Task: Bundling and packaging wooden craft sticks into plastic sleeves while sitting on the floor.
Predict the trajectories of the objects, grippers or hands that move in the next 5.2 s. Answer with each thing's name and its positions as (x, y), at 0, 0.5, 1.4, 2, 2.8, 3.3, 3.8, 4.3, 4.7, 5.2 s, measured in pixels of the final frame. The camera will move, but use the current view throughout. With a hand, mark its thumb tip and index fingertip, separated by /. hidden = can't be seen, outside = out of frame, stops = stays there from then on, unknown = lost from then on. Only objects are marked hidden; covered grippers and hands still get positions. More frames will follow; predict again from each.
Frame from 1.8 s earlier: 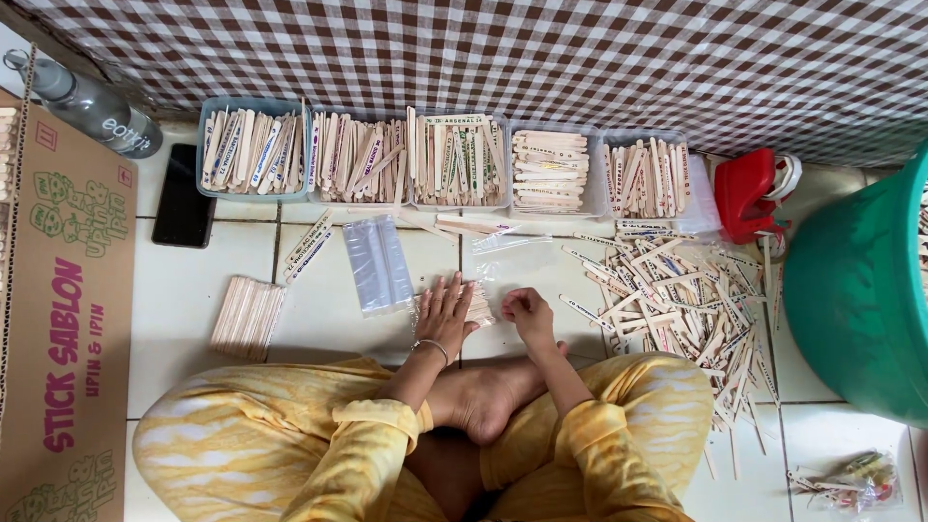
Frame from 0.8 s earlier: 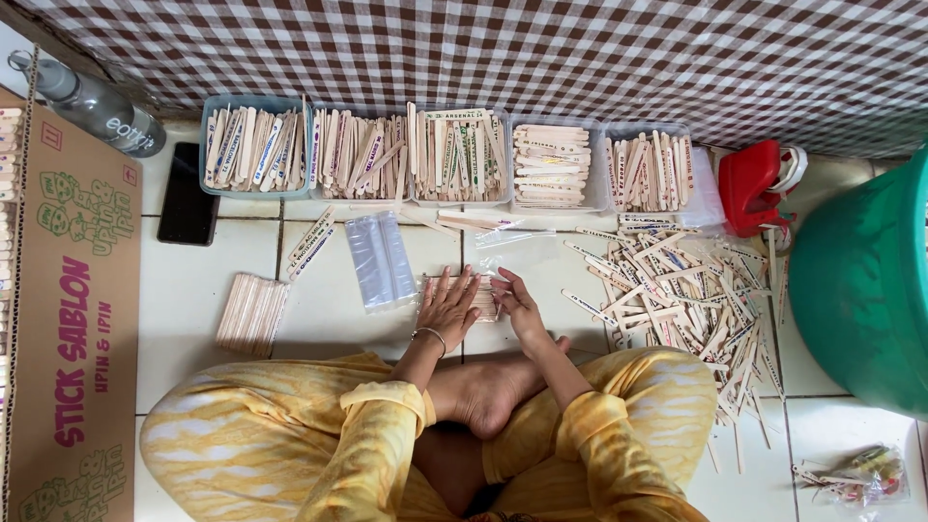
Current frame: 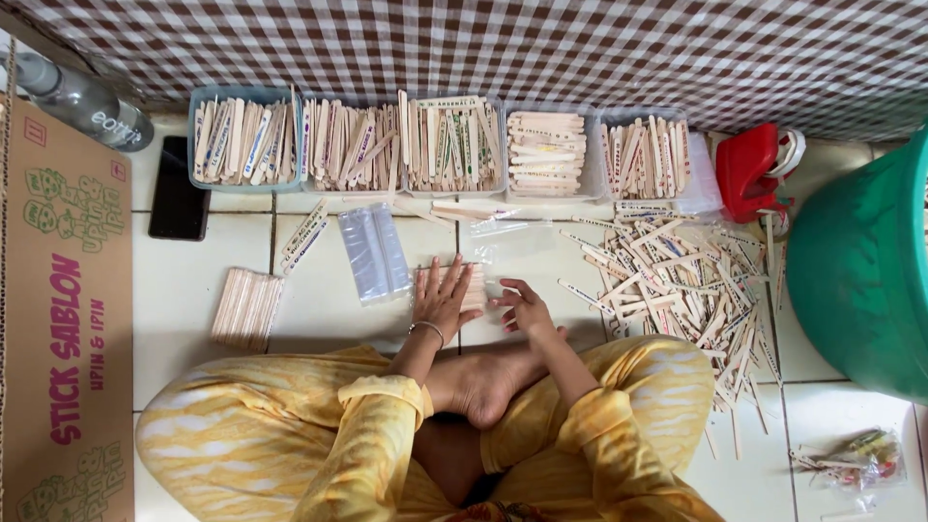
clear sleeve filled with wooden sticks: (451, 287) (455, 291) (454, 293) (453, 296) (453, 296) (453, 296) (451, 300) (432, 285) (431, 284) (438, 287)
empty clear plastic sleeve: (510, 241) (510, 241) (510, 241) (510, 241) (510, 241) (484, 287) (477, 316) stops
wooden stick with dark lettering: (303, 232) (303, 232) (303, 232) (303, 232) (312, 245) (331, 241) (450, 283) hidden hidden hidden
left hand: (481, 313)/(470, 267) (486, 318)/(482, 273) (478, 325)/(466, 268) (264, 284)/(238, 260) (317, 262)/(298, 252) (325, 258)/(323, 249) (479, 315)/(461, 281) (441, 313)/(428, 264) (440, 309)/(431, 264) (464, 319)/(444, 263)
right hand: (507, 292)/(502, 283) (506, 281)/(508, 268) (546, 286)/(534, 270) (509, 299)/(508, 288) (532, 283)/(526, 257) (503, 286)/(492, 271) (522, 305)/(507, 298) (538, 293)/(529, 289) (534, 291)/(522, 292) (483, 308)/(475, 287)

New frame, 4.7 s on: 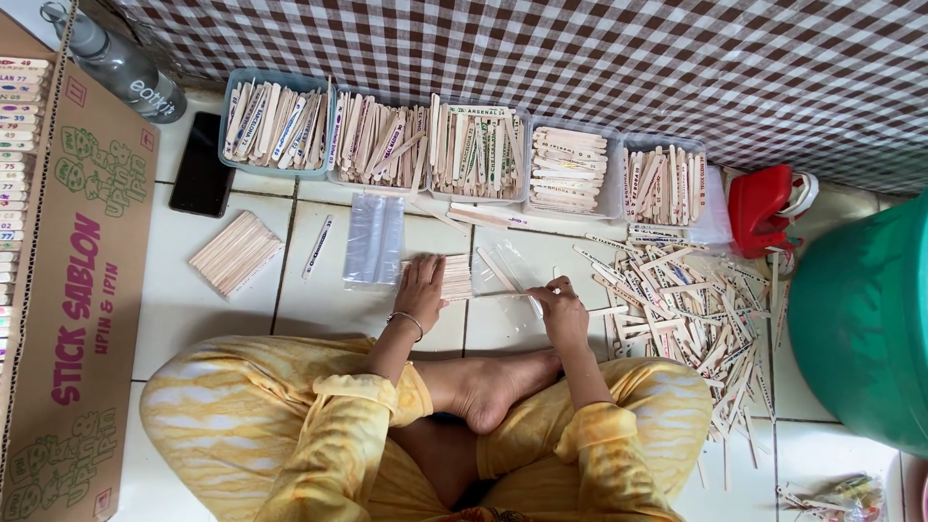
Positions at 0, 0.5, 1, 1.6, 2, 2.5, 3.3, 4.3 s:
clear sleeve filled with wooden sticks: (439, 278) (446, 282) (448, 288) (454, 299) (457, 299) (453, 285) (454, 278) (436, 275)
wooden stick with green print: (496, 270) (496, 270) (511, 295) (505, 285) (485, 284) hidden hidden hidden
left hand: (445, 305)/(441, 259) (469, 317)/(455, 259) (466, 319)/(460, 266) (464, 332)/(473, 281) (471, 333)/(483, 287) (459, 316)/(458, 283) (467, 298)/(474, 268) (457, 290)/(461, 262)
right hand: (541, 296)/(528, 295) (490, 307)/(484, 285) (522, 304)/(514, 289) (526, 293)/(530, 287) (491, 293)/(500, 275) (495, 299)/(495, 280) (484, 300)/(507, 262) (583, 307)/(585, 302)

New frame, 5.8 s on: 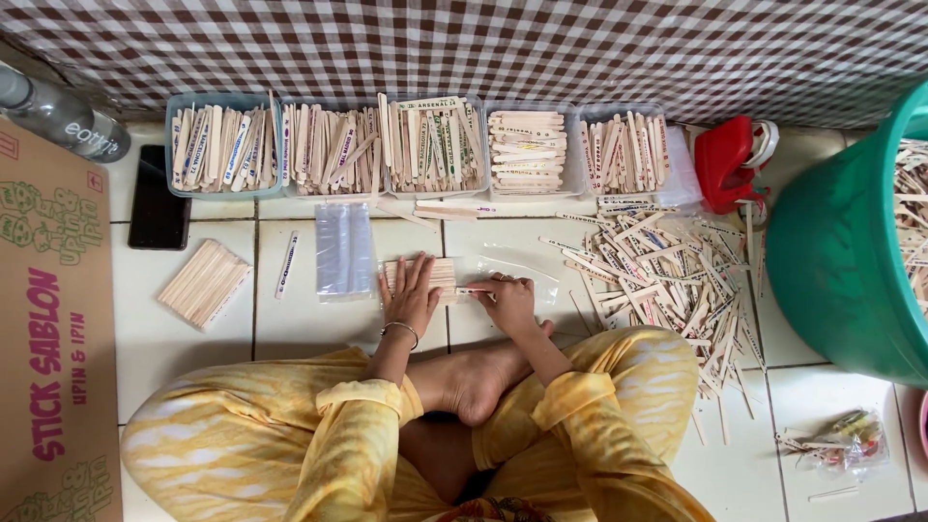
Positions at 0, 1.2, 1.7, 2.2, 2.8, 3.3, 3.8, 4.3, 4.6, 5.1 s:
clear sleeve filled with wooden sticks: (418, 281) (423, 282) (425, 284) (424, 283) (471, 293) (490, 327) (491, 329) (501, 340) (504, 336) (498, 332)
wooden stick with red print: (467, 290) (449, 300) (468, 295) (456, 290) hidden hidden hidden hidden hidden hidden
left hand: (439, 290)/(431, 258) (445, 299)/(439, 263) (437, 292)/(441, 263) (442, 290)/(442, 260) (463, 299)/(462, 291) (490, 320)/(489, 313) (490, 324)/(490, 319) (498, 341)/(498, 338) (494, 332)/(499, 332) (484, 325)/(482, 330)
right hand: (474, 294)/(469, 287) (474, 302)/(470, 304) (493, 296)/(494, 291) (479, 296)/(478, 282) (486, 290)/(490, 269) (496, 322)/(491, 317) (492, 320)/(491, 319) (503, 348)/(506, 339) (503, 339)/(506, 334) (545, 286)/(540, 272)

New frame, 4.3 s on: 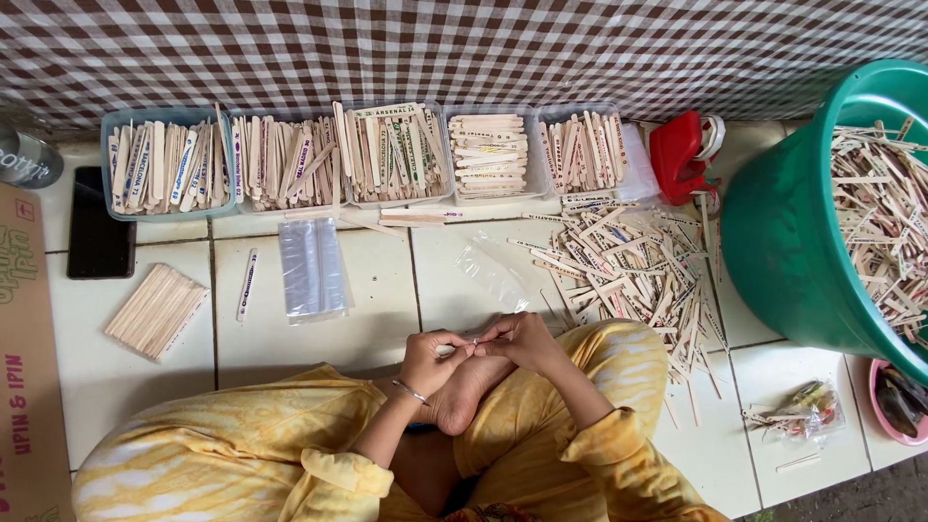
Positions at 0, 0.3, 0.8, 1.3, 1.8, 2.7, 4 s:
clear sleeve filled with wooden sticks: (476, 347) (478, 342) (472, 339) (448, 335) (452, 336) (456, 328) (457, 331)
left hand: (472, 348)/(472, 346) (468, 340)/(473, 339) (457, 333)/(456, 338) (435, 317)/(435, 312) (447, 329)/(442, 319) (434, 315)/(431, 306) (448, 324)/(441, 314)
right hand: (478, 355)/(480, 346) (477, 346)/(479, 340) (515, 290)/(510, 276) (463, 325)/(464, 313) (452, 324)/(450, 320) (471, 310)/(493, 295) (586, 238)/(590, 234)

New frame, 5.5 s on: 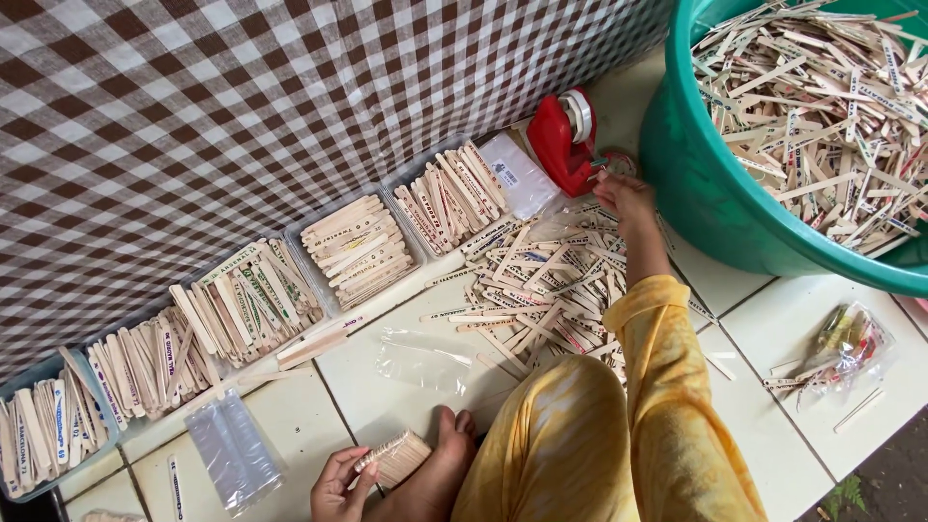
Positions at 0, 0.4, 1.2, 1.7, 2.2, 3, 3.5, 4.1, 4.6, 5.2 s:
clear sleeve filled with wooden sticks: (393, 460) (393, 458) (387, 464) (383, 471) (381, 471) (378, 468) (378, 476) (336, 482) (194, 509) outside
left hand: (375, 467)/(368, 453) (375, 466)/(370, 449) (369, 468)/(372, 452) (377, 472)/(360, 460) (372, 475)/(351, 460) (369, 474)/(349, 462) (384, 483)/(366, 472) (314, 473)/(313, 453) outside/(175, 500) outside
right hand: (598, 173)/(600, 175) (598, 170)/(601, 173) (535, 277)/(530, 261) (387, 456)/(394, 460) (402, 470)/(409, 470) (387, 458)/(405, 480) (399, 466)/(384, 454) (366, 489)/(362, 448) (379, 492)/(372, 426) (492, 416)/(486, 399)

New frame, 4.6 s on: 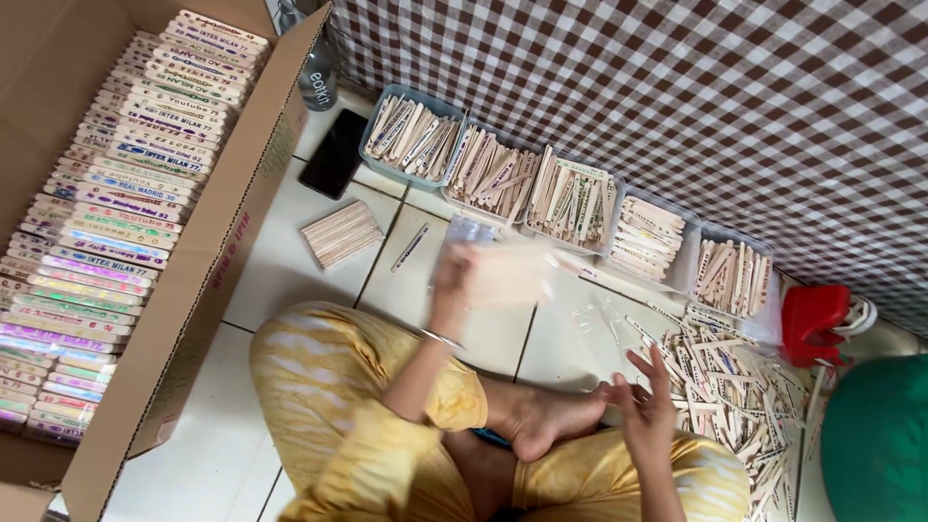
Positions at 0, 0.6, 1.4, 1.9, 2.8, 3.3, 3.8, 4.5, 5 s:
clear sleeve filled with wooden sticks: (508, 274) (337, 231) (329, 229) stops
empty clear plastic sleeve: (597, 331) (597, 331) (584, 314) (505, 300) (535, 306) (535, 306) (535, 306) (536, 289) (535, 285)
pile of loose printed sticks: (729, 394) (729, 394) (729, 394) (729, 394) (730, 381) (734, 372) (762, 387) (718, 366) (723, 363)
left hand: (471, 259)/(476, 255) (331, 211)/(289, 209) (458, 264)/(445, 235) (502, 310)/(482, 309) (627, 395)/(649, 343) (669, 396)/(682, 385) (509, 325)/(521, 306) (498, 341)/(514, 316) (501, 340)/(516, 314)
right hand: (616, 383)/(655, 346) (653, 419)/(652, 406) (586, 340)/(592, 345) (624, 370)/(627, 370) (697, 426)/(763, 413) (681, 404)/(749, 375) (754, 419)/(812, 385) (650, 367)/(673, 307) (655, 356)/(668, 318)

